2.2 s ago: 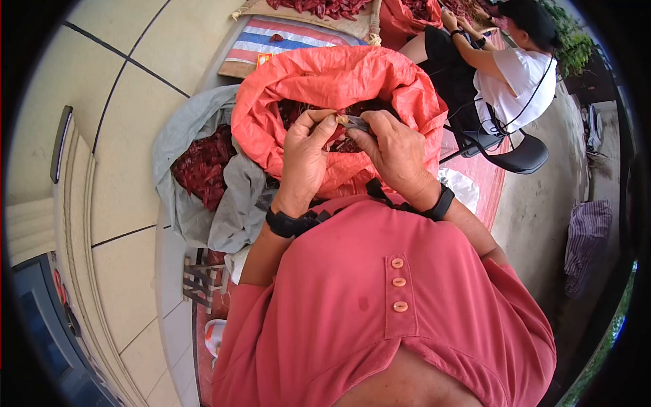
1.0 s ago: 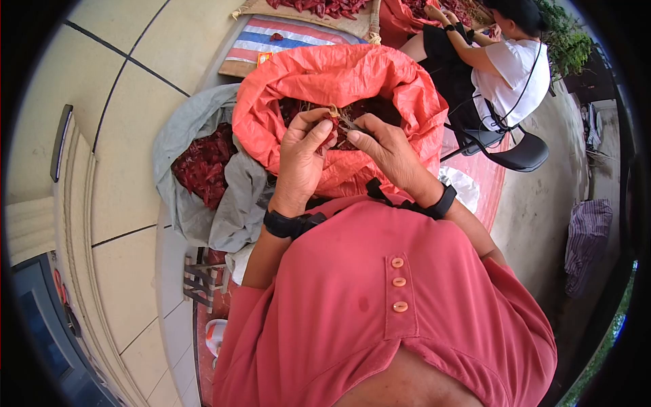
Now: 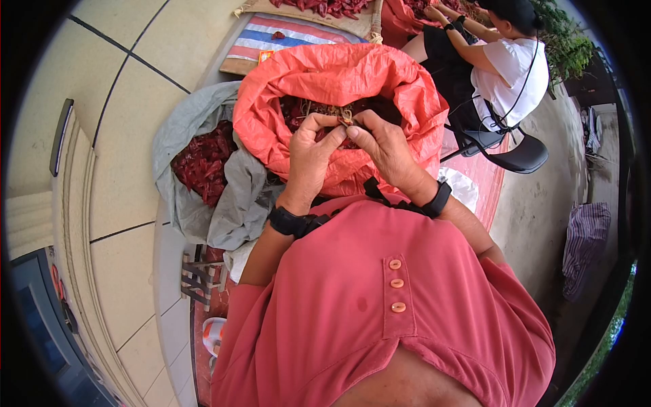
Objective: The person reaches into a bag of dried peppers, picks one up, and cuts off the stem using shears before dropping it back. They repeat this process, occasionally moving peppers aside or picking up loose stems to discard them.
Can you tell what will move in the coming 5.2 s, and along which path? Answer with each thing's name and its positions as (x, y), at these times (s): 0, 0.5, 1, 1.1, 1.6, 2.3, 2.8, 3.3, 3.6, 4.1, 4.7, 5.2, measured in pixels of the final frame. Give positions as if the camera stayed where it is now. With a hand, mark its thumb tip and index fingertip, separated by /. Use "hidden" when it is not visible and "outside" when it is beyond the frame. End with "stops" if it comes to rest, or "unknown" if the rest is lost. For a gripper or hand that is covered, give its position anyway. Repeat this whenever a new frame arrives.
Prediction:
small metal snips with blue handle: (356, 124) (356, 127) (355, 126) (354, 126) (372, 126) (399, 126) (450, 189) (436, 196) (430, 199) (441, 164) (378, 135) (419, 120)
dried red pepper: hidden hidden hidden hidden hidden hidden hidden hidden hidden (362, 122) (367, 143) (369, 131)
left hand: (345, 129)/(342, 123) (338, 130)/(339, 123) (337, 127)/(337, 123) (336, 127)/(336, 123) (333, 134)/(336, 131) (311, 164)/(312, 163) (206, 171)/(198, 161) (331, 141)/(337, 134) (342, 135)/(349, 126) (368, 130)/(364, 119) (375, 134)/(372, 134) (377, 137)/(380, 132)
right hand: (350, 131)/(353, 126) (348, 135)/(354, 130) (346, 135)/(355, 129) (346, 134)/(355, 128) (351, 134)/(352, 151) (404, 112)/(393, 133) (454, 172)/(442, 182) (429, 185)/(425, 189) (420, 199)/(426, 196) (424, 161)/(422, 159) (372, 133)/(374, 123) (407, 103)/(404, 108)

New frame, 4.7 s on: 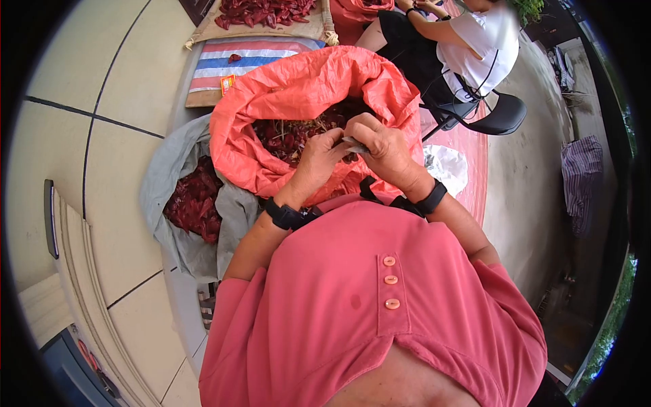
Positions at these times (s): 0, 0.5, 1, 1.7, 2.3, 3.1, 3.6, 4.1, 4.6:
small metal snips with blue handle: (357, 146) (393, 122) (434, 166) (438, 185) (441, 145) (357, 125) (365, 122) (363, 147) (359, 126)
dried red pepper: (348, 154) (347, 144) (217, 184) hidden hidden hidden hidden hidden hidden
dried red pepper: hidden hidden hidden hidden (306, 136) (332, 132) (344, 147) (336, 153) (332, 136)
left hand: (353, 143)/(350, 144) (356, 149)/(358, 142) (219, 185)/(214, 175) (317, 157)/(329, 148) (306, 139)/(305, 131) (346, 135)/(333, 112) (343, 142)/(343, 141) (335, 157)/(341, 162) (334, 138)/(327, 136)
right hand: (350, 145)/(351, 136) (378, 109)/(376, 114) (427, 166)/(429, 164) (430, 186)/(429, 183) (428, 148)/(426, 144) (343, 130)/(344, 121) (347, 130)/(351, 132) (347, 142)/(348, 143) (338, 130)/(343, 129)

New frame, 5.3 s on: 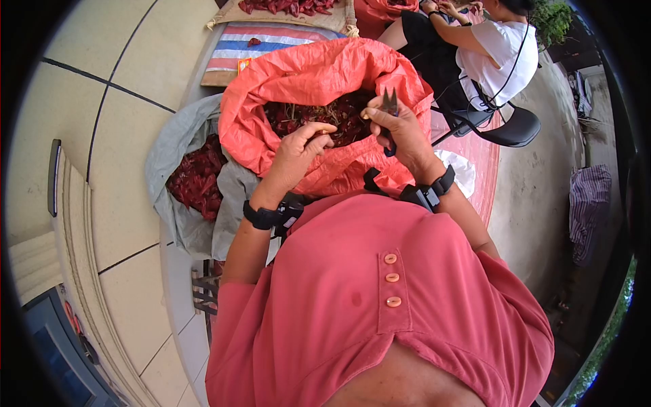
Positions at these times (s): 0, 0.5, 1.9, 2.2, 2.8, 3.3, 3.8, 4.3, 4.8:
small metal snips with blue handle: (389, 118) (446, 166) (382, 129) (382, 122) (392, 109) (386, 87) (380, 102) stops
dried red pepper: hidden hidden (361, 135) (364, 141) (349, 107) (343, 81) (347, 85) (348, 91) (340, 90)
left hand: (325, 136)/(331, 131) (229, 160)/(224, 151) (357, 127)/(362, 127) (360, 150)/(355, 147) (331, 99)/(328, 93) (350, 88)/(341, 83) (344, 92)/(343, 84) (348, 105)/(343, 83) (337, 103)/(330, 91)
right hand: (371, 111)/(372, 110) (437, 165)/(434, 162) (374, 114)/(370, 111) (373, 120)/(368, 116) (376, 105)/(369, 95) (363, 91)/(363, 91) (366, 90)/(362, 92) (364, 87)/(360, 93) (361, 89)/(360, 98)

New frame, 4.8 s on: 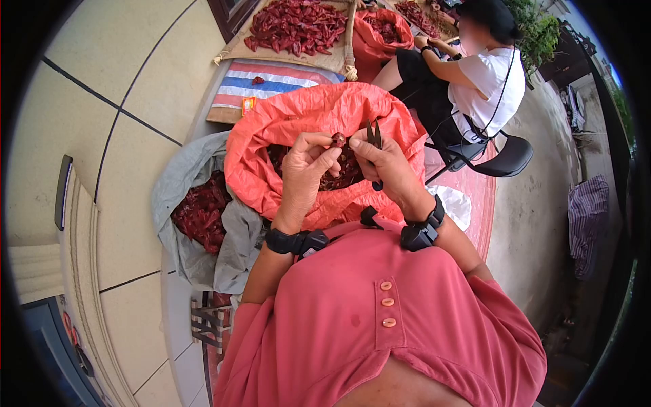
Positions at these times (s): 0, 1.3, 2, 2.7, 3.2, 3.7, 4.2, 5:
small metal snips with blue handle: (374, 147) (356, 148) (352, 145) (360, 149) (351, 153) (350, 156) (346, 163) (388, 182)
dried red pepper: (338, 140) (332, 135) (332, 144) (330, 146) (331, 154) (332, 158) hidden hidden
left hand: (335, 153)/(330, 142) (329, 149)/(325, 137) (336, 148)/(329, 147) (321, 149)/(326, 141) (326, 158)/(330, 149) (329, 160)/(335, 152) (329, 168)/(337, 159) (226, 191)/(222, 184)
right hand: (357, 140)/(356, 147) (346, 158)/(347, 146) (348, 151)/(356, 141) (350, 160)/(350, 150) (343, 165)/(344, 153) (344, 167)/(346, 151) (342, 176)/(344, 157) (384, 183)/(384, 184)

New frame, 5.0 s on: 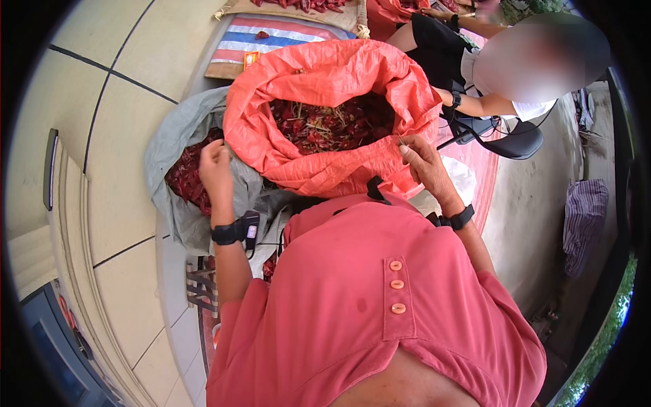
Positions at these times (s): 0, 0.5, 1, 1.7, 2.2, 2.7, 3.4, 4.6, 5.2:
small metal snips with blue handle: (406, 148) (419, 164) (405, 151) (425, 151) (393, 106) (370, 123) (392, 128) (454, 180) (446, 137)
dried red pepper: hidden hidden hidden hidden (353, 119) (348, 118) (364, 129) hidden hidden
left hand: (225, 149)/(220, 142) (362, 139)/(364, 132) (372, 148)/(363, 135) (366, 144)/(361, 146) (351, 132)/(348, 119) (362, 132)/(362, 126) (368, 134)/(363, 130) (357, 130)/(359, 120) (348, 132)/(347, 130)
right hand: (402, 149)/(400, 149) (417, 166)/(415, 166) (404, 154)/(402, 154) (422, 153)/(420, 154) (382, 109)/(377, 116) (368, 121)/(370, 114) (378, 113)/(376, 117) (450, 175)/(444, 173) (438, 135)/(430, 132)

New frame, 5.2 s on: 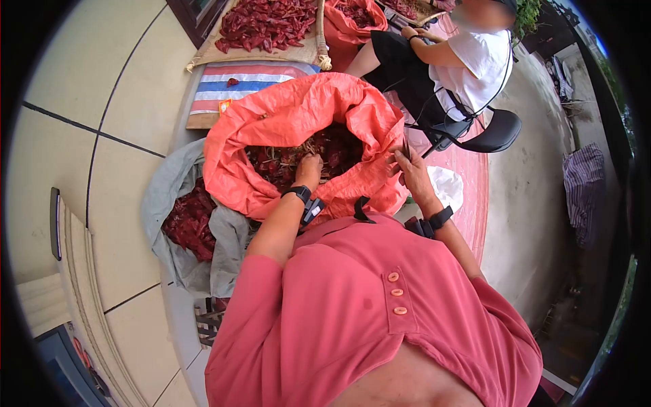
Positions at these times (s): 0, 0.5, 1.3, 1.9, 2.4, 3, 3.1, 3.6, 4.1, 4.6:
small metal snips with blue handle: (406, 152) (380, 154) (339, 151) (376, 125) (425, 172) (421, 193) (424, 199) (424, 197) (439, 204) (367, 158)
dried red pepper: hidden hidden (322, 165) (332, 168) (273, 187) (206, 206) (194, 216) hidden hidden hidden
dried red pepper: hidden hidden hidden hidden hidden hidden hidden hidden (316, 165) (350, 161)
left hand: (320, 165)/(319, 163) (324, 160)/(321, 161) (320, 157)/(318, 158) (342, 171)/(342, 161) (285, 190)/(274, 166) (208, 207)/(200, 195) (194, 213)/(184, 203) (318, 166)/(316, 156) (323, 165)/(321, 159) (349, 165)/(345, 146)
right hand: (397, 152)/(390, 150) (372, 156)/(364, 157) (329, 160)/(326, 154) (356, 131)/(359, 126) (416, 171)/(416, 169) (415, 190)/(416, 195) (418, 194)/(418, 198) (416, 194)/(415, 198) (429, 202)/(427, 203) (355, 165)/(356, 158)

